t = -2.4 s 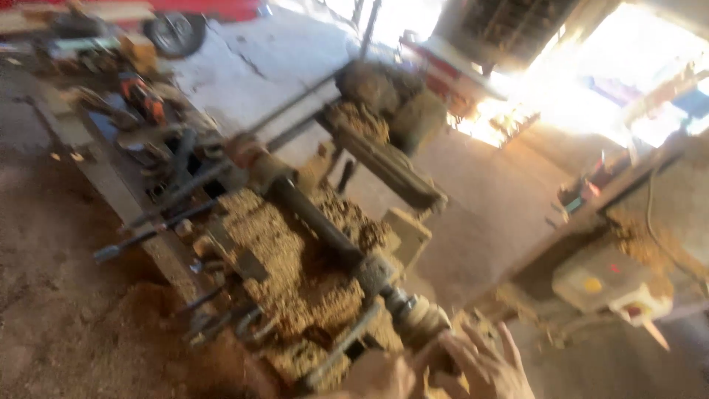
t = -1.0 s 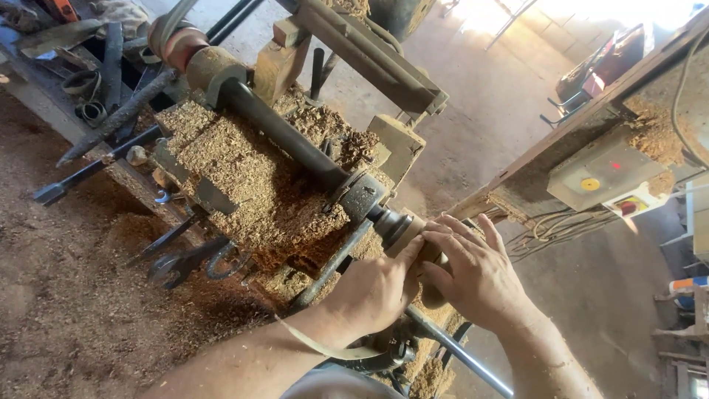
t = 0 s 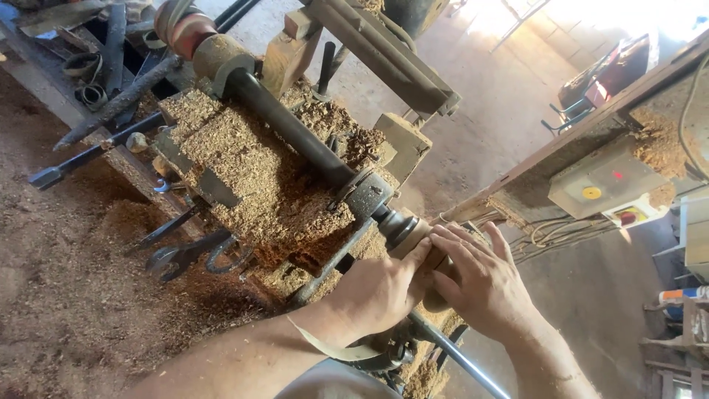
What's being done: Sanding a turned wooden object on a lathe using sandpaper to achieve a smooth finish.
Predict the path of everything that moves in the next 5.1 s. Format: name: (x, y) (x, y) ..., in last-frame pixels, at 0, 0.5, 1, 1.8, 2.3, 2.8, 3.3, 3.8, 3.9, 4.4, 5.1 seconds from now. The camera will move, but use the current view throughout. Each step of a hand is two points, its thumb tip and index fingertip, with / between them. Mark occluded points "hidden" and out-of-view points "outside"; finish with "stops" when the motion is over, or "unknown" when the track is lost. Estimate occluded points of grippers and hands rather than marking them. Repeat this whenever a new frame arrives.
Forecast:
long sandpaper strip: (338, 352) (346, 370) (349, 361) (371, 375) (374, 367) (380, 377) outside (374, 382) (373, 385) (374, 371) (374, 368)
left hand: (427, 283)/(430, 233) (425, 287)/(436, 245) (425, 287)/(431, 240) (424, 292)/(450, 267) (426, 298)/(444, 276) (422, 309)/(447, 287) (419, 304)/(438, 292) (416, 292)/(444, 274) (419, 291)/(445, 271) (422, 296)/(446, 280) (418, 296)/(439, 284)
right hand: (434, 277)/(434, 236) (433, 292)/(438, 242) (443, 279)/(436, 240) (452, 258)/(460, 255) (452, 273)/(465, 251) (456, 269)/(461, 245) (451, 271)/(463, 249) (450, 265)/(470, 254) (449, 264)/(470, 253) (453, 270)/(466, 254) (446, 274)/(463, 255)

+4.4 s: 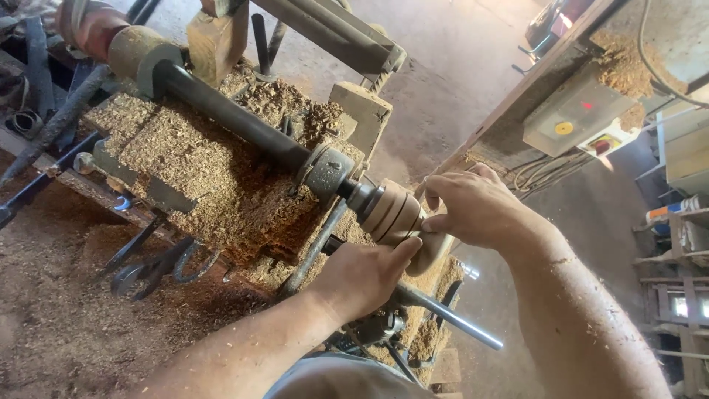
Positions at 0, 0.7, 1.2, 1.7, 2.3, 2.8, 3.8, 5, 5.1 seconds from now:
long sandpaper strip: (360, 346) (359, 343) (360, 338) (359, 340) (358, 341) (416, 362) (399, 320) stops
right hand: (424, 231)/(434, 212) (417, 237)/(432, 214) (424, 231)/(435, 209) (422, 225)/(428, 206) (417, 221)/(428, 202) (424, 233)/(433, 211) (424, 239)/(433, 216) (426, 264)/(421, 236) (429, 269)/(422, 238)

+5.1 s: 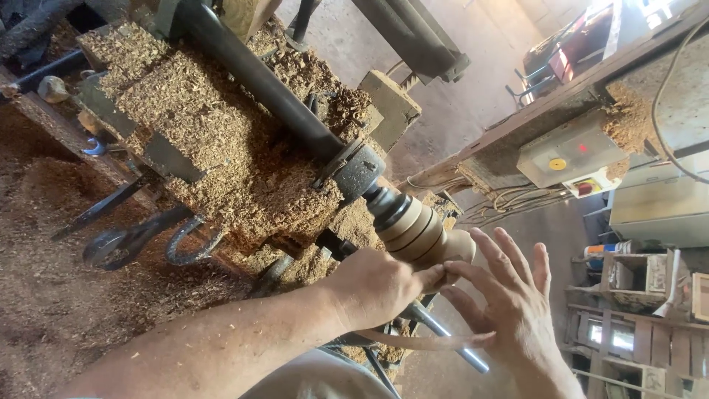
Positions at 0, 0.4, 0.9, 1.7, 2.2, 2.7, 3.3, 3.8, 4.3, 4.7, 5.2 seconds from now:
long sandpaper strip: (410, 342) (410, 339) (407, 344) (412, 352) (412, 350) (408, 356) (384, 391) outside (509, 341) outside (431, 282)
left hand: (412, 275)/(449, 264) (411, 274)/(441, 262) (407, 278)/(438, 262) (415, 280)/(449, 260) (413, 281)/(450, 262) (422, 296)/(447, 285) (413, 307)/(460, 301) (440, 329)/(439, 335) outside/(513, 392) outside outside
right hand: (450, 294)/(451, 263) (447, 287)/(449, 257) (448, 285)/(448, 258) (443, 290)/(448, 263) (447, 290)/(450, 265) (454, 317)/(463, 280) (452, 286)/(445, 296) (456, 289)/(459, 307) (508, 347)/(506, 318) (485, 322)/(484, 297) (426, 299)/(426, 271)

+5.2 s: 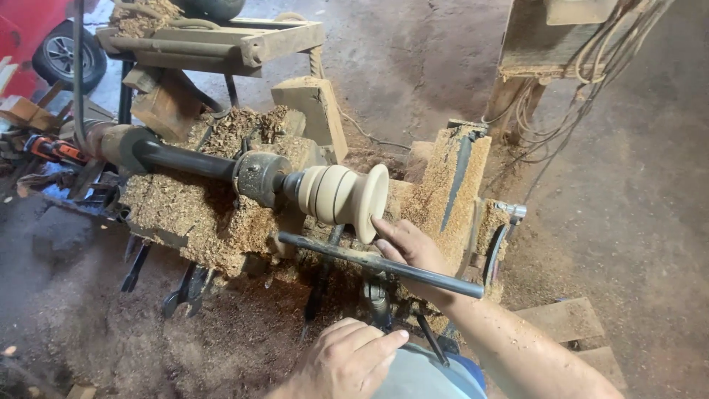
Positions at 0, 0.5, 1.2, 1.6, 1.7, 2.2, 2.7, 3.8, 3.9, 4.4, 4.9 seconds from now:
long sandpaper strip: (382, 227) (513, 259) (506, 278) (502, 278) (503, 273) (583, 328) (399, 313) (322, 311) (323, 312) (323, 316) (321, 308)
left hand: (392, 349)/(404, 332) (404, 345)/(417, 333) (418, 344)/(433, 329) (418, 343)/(431, 328) (414, 342)/(428, 327) (390, 333)/(404, 313) (369, 317)/(379, 293) (313, 297)/(315, 263) (313, 298)/(318, 264) (309, 299)/(314, 267) (299, 324)/(301, 281)
right hand: (381, 246)/(373, 219) (389, 243)/(371, 208) (397, 256)/(377, 217) (401, 276)/(376, 234) (402, 275)/(379, 236) (492, 210)/(497, 202) (399, 277)/(391, 245) (340, 264)/(358, 236) (340, 265)/(361, 238) (342, 271)/(362, 242) (328, 286)/(344, 252)

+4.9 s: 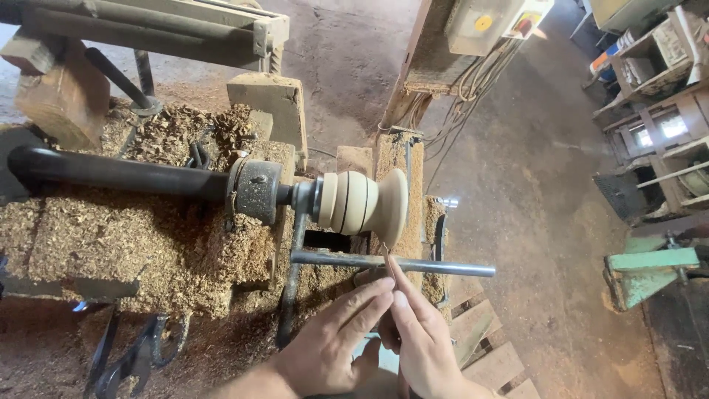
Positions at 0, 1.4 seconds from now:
long sandpaper strip: (397, 321) (571, 396)
left hand: (368, 346)/(387, 297) (644, 397)/(617, 349)
right hand: (397, 297)/(391, 260) (560, 385)/(533, 355)

